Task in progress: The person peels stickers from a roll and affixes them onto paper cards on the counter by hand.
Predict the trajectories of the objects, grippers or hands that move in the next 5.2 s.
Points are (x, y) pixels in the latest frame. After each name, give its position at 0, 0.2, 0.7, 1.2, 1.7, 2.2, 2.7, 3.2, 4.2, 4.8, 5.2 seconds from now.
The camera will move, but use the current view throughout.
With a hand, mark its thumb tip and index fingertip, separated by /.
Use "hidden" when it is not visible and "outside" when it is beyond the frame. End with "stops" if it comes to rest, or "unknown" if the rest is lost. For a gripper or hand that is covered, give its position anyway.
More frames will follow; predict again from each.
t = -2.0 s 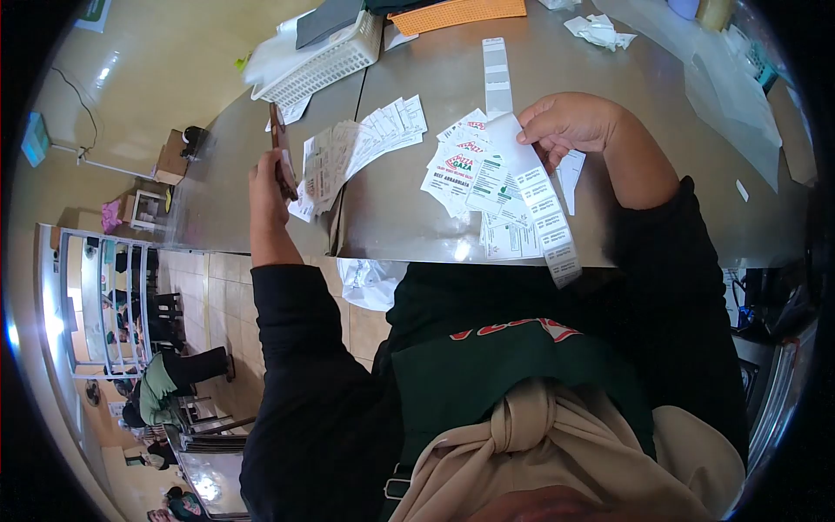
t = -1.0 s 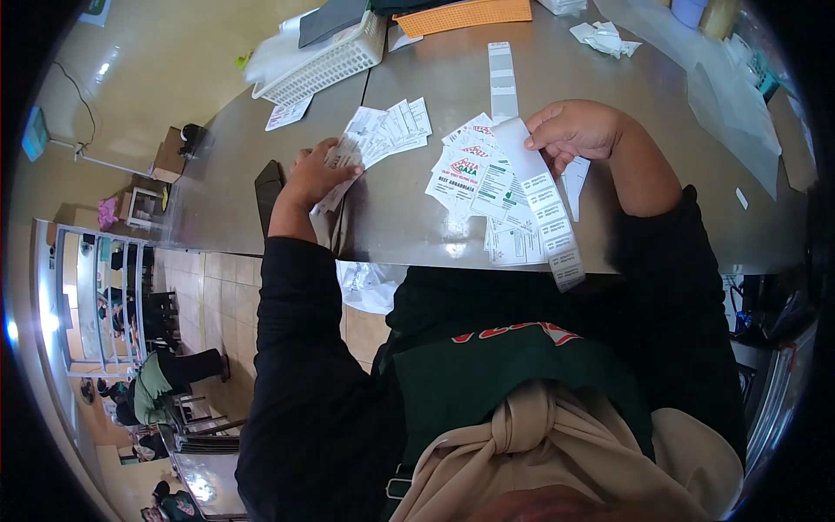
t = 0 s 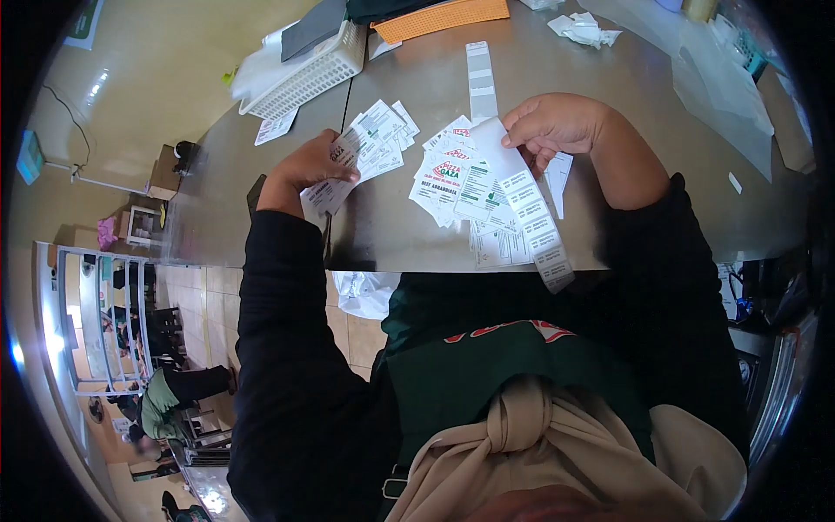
black smartphone with reddish case: (256, 194) (256, 194) (256, 194) (256, 194) (256, 194) (256, 194) (256, 194) (256, 194) (262, 173) (420, 76) (411, 96)
long white sticker strip: (517, 187) (516, 183) (563, 126) (502, 132) (502, 134) (503, 129) (510, 115) (528, 125) (525, 166) stops
stack of printed paper cards: (361, 151) (351, 108) (422, 73) (438, 79) (446, 83) (452, 64) (453, 63) (438, 83) (445, 92) stops
left hand: (355, 177)/(342, 148) (337, 125)/(323, 112) (395, 96)/(385, 70) (422, 87)/(427, 66) (416, 99)/(407, 87) (439, 77)/(423, 56) (436, 63)/(418, 45) (411, 85)/(408, 79) (275, 175)/(253, 189) (430, 93)/(395, 88) (473, 191)/(469, 167)
right hand: (502, 143)/(496, 154) (503, 140)/(499, 153) (565, 37)/(552, 39) (493, 72)/(482, 77) (490, 85)/(487, 90) (493, 86)/(499, 80) (504, 73)/(507, 70) (523, 66)/(525, 72) (490, 140)/(478, 147) (492, 143)/(471, 145) (492, 138)/(478, 144)

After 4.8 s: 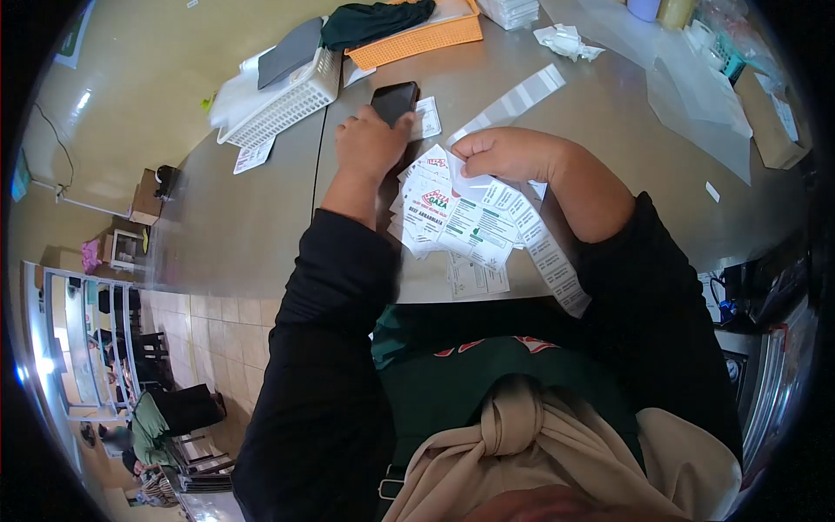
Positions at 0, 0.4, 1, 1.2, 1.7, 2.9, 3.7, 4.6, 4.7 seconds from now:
black smartphone with reddish case: (393, 106) (383, 127) stops
long white sticker strip: (500, 197) (496, 198) (470, 167) (468, 169) (467, 178) (499, 220) (499, 212) (506, 190) (507, 191)
printed pizza label card: (451, 222) (451, 222) (451, 222) (451, 222) (451, 222) (451, 222) (451, 222) (447, 206) (446, 210)
left hand: (404, 123)/(369, 118) (447, 224)/(443, 201) (435, 171)/(424, 162) (453, 177)/(435, 160) (445, 175)/(438, 168) (446, 237)/(441, 229) (421, 214)/(426, 163) (419, 193)/(417, 166) (419, 210)/(421, 175)
right hand: (465, 175)/(445, 176) (464, 169)/(451, 175) (457, 130)/(457, 136) (453, 135)/(451, 141) (456, 130)/(454, 138) (473, 186)/(470, 201) (472, 179)/(470, 192) (484, 142)/(479, 161) (483, 146)/(477, 167)

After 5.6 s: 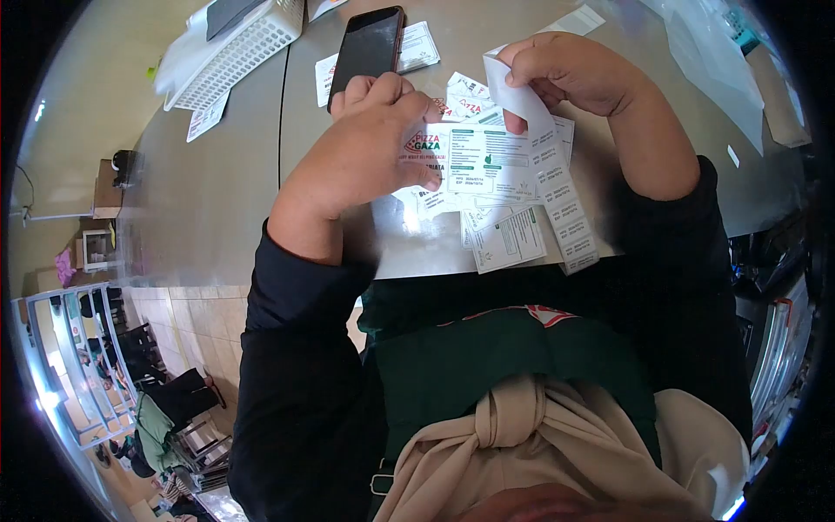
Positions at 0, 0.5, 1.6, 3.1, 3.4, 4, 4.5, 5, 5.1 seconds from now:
long white sticker strip: (539, 130) (540, 131) (539, 132) (537, 130) (525, 132) (518, 128) (517, 132) (531, 142) (531, 142)
printed pizza label card: (450, 158) (450, 154) (449, 167) (332, 132) (345, 131) stops
left hand: (423, 172)/(431, 125) (422, 128)/(418, 106) (431, 205)/(428, 134) (298, 92)/(277, 93) (397, 77)/(384, 73) (502, 144)/(489, 118) (491, 133)/(483, 121) (461, 142)/(449, 141) (463, 143)/(447, 141)
right hand: (514, 71)/(500, 98) (516, 78)/(504, 96) (511, 78)/(501, 101) (510, 79)/(498, 92) (497, 81)/(496, 98) (491, 74)/(486, 88) (494, 71)/(492, 87) (499, 87)/(487, 91) (499, 89)/(485, 90)

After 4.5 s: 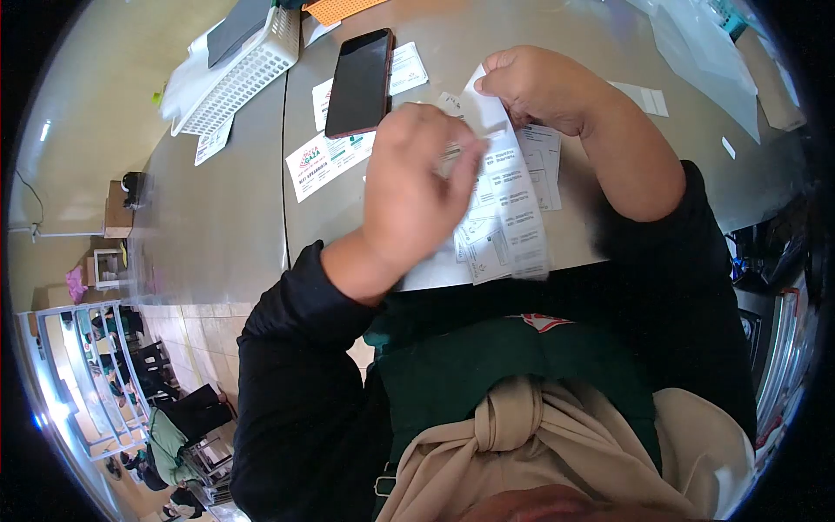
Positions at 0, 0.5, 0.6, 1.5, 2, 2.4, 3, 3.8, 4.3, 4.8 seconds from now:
long white sticker strip: (502, 145) (518, 154) (518, 154) (520, 158) (522, 156) (523, 152) (525, 150) (489, 124) (477, 126) (491, 131)
printed pizza label card: (442, 143) (442, 143) (442, 143) (442, 143) (442, 154) (430, 142) (334, 162) (327, 159) stops
left hand: (473, 149)/(464, 138) (449, 158)/(439, 159) (451, 159)/(437, 158) (437, 155)/(411, 131) (419, 187)/(399, 134) (390, 125)/(383, 123) (308, 147)/(303, 153) (478, 146)/(457, 124) (466, 142)/(446, 124) (448, 142)/(441, 134)
right hand: (475, 87)/(476, 103) (482, 103)/(472, 107) (482, 104)/(471, 106) (482, 107)/(476, 114) (485, 94)/(476, 107) (489, 95)/(481, 109) (488, 98)/(484, 112) (471, 50)/(459, 68) (468, 53)/(459, 71) (474, 44)/(460, 67)

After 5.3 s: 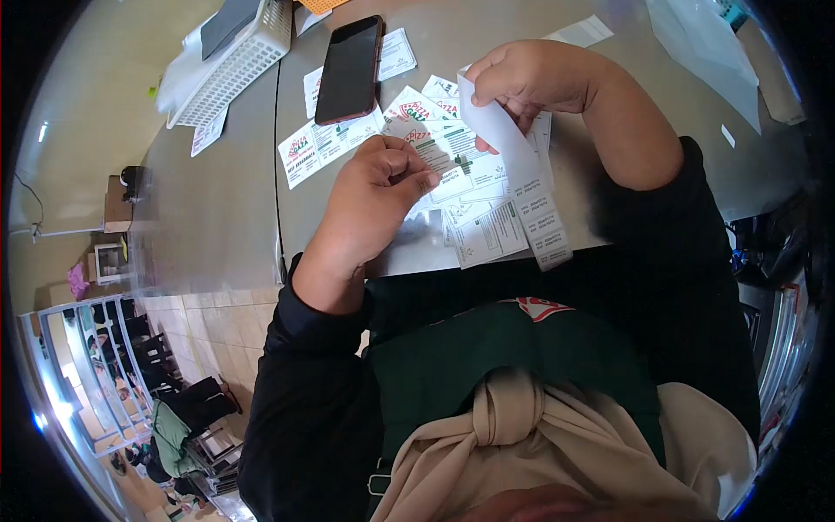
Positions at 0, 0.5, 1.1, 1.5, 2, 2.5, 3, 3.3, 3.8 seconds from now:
long white sticker strip: (518, 159) (516, 160) (517, 161) (519, 161) (516, 152) (492, 133) (491, 107) (469, 100) (464, 100)
printed pizza label card: (441, 163) (441, 163) (428, 166) (424, 167) (365, 157) (339, 145) stops
left hand: (433, 180)/(426, 181) (436, 185)/(424, 186) (418, 191)/(385, 157) (400, 196)/(373, 158) (318, 143)/(318, 140) (270, 133)/(249, 130) (469, 114)/(452, 89) (448, 99)/(425, 76) (443, 99)/(429, 88)
right hand: (477, 100)/(466, 111) (475, 102)/(467, 112) (475, 102)/(472, 117) (479, 101)/(469, 115) (479, 102)/(462, 109) (466, 56)/(462, 81) (464, 20)/(452, 38) (453, 31)/(446, 65) (443, 65)/(456, 87)

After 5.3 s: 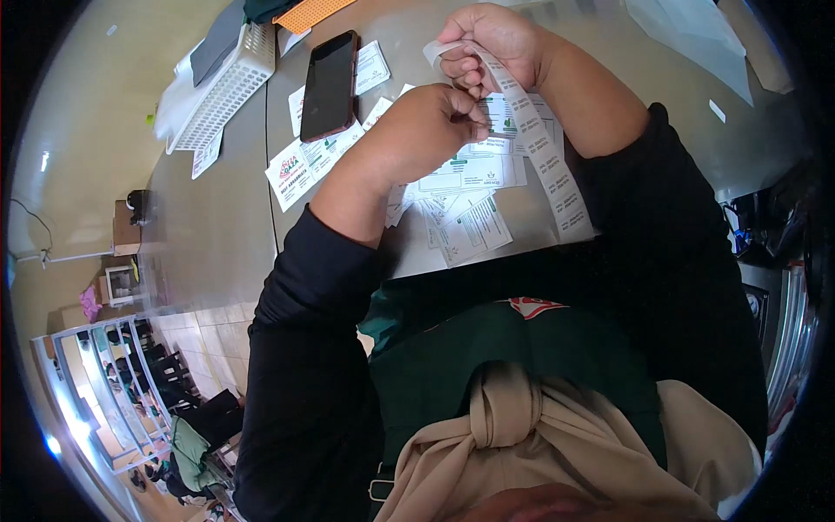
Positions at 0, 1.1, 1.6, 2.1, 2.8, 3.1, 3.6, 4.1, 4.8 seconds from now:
long white sticker strip: (514, 91) (520, 86) (521, 76) (500, 62) (467, 104) (427, 92) (452, 96) (451, 100) (490, 136)
printed pizza label card: (480, 125) (466, 123) (447, 111) (326, 161) (300, 162) stops
left hand: (480, 133)/(483, 128) (451, 138)/(441, 80) (427, 98)/(419, 92) (292, 152)/(292, 162) (452, 111)/(425, 94) (419, 98)/(396, 77) (428, 102)/(406, 89) (419, 109)/(404, 100) (427, 180)/(419, 176)
right hand: (431, 37)/(457, 48) (453, 20)/(454, 40) (458, 6)/(457, 27) (437, 1)/(424, 18) (423, 55)/(424, 60) (407, 50)/(410, 66) (400, 53)/(401, 69) (412, 60)/(417, 72) (445, 119)/(442, 117)

